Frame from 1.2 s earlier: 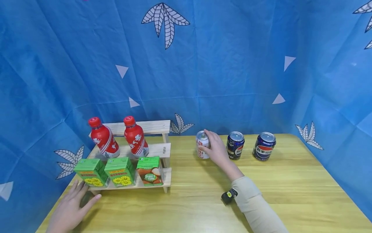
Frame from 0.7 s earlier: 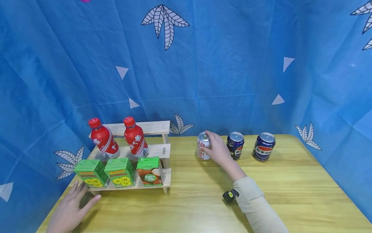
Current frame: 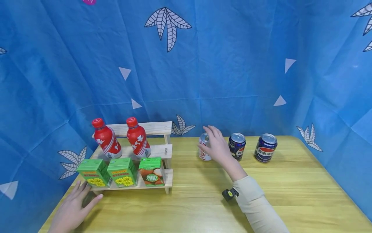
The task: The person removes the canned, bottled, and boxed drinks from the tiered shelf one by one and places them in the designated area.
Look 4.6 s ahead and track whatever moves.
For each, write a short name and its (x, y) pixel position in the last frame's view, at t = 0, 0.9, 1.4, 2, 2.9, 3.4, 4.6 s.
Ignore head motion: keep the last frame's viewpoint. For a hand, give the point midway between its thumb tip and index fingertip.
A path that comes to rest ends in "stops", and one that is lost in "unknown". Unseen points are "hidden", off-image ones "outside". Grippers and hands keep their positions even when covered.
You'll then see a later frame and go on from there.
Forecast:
red and white drink bottle: (138, 138) (138, 138) (138, 138) (137, 138) (139, 137) (146, 135) (185, 136)
right hand: (202, 135) (169, 126) (149, 128) (138, 133) (139, 135) (146, 133) (184, 133)

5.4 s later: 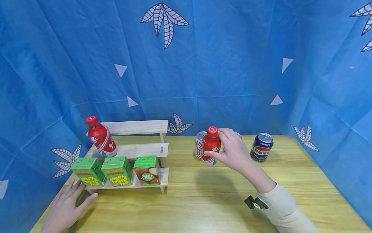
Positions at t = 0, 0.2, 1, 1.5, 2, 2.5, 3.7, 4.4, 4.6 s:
red and white drink bottle: (211, 146) (217, 151) (236, 159) (244, 160) (249, 159) (252, 159) (253, 163) stops
right hand: (211, 143) (216, 147) (235, 155) (244, 156) (248, 155) (253, 156) (257, 146) (229, 142) (216, 141)

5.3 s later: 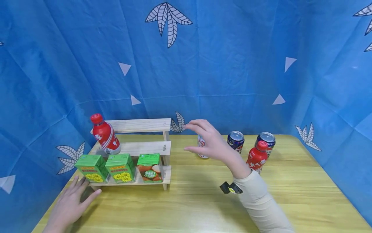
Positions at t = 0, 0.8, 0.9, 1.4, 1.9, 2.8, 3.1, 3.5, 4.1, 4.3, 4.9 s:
red and white drink bottle: (105, 135) (105, 135) (105, 135) (105, 135) (105, 135) (104, 135) (105, 135) (106, 135) (113, 132) (117, 130) (133, 127)
right hand: (186, 138) (145, 138) (140, 137) (118, 132) (108, 130) (105, 132) (105, 132) (106, 133) (113, 129) (116, 128) (132, 125)

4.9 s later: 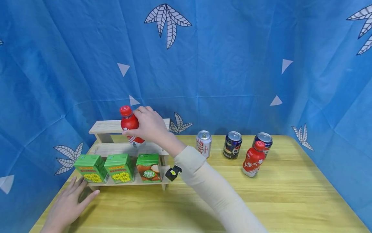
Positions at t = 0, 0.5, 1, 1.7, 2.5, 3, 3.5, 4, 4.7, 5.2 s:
red and white drink bottle: (131, 127) (142, 129) (155, 130) (175, 134) (198, 148) (210, 155) (217, 158) (220, 159) (223, 159) (224, 158)
right hand: (131, 124) (142, 126) (154, 127) (173, 132) (197, 145) (208, 152) (215, 154) (219, 156) (223, 155) (225, 155)

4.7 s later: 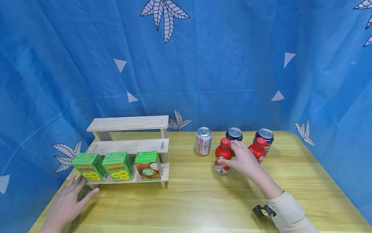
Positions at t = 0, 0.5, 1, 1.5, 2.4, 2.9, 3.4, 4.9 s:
right hand: (223, 152) (226, 152) (226, 145) (215, 139) (174, 144) (153, 155) (144, 159) (147, 164)

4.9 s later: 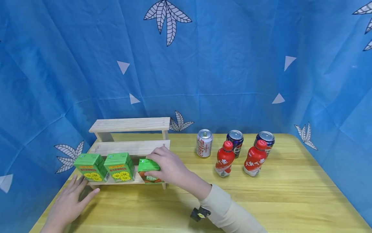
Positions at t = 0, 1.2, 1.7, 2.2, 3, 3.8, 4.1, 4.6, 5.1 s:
green and orange drink carton: (150, 171) (186, 173) (205, 175) (226, 178) (262, 181) (279, 182) stops
right hand: (148, 165) (184, 169) (202, 172) (223, 173) (259, 176) (278, 177) stops

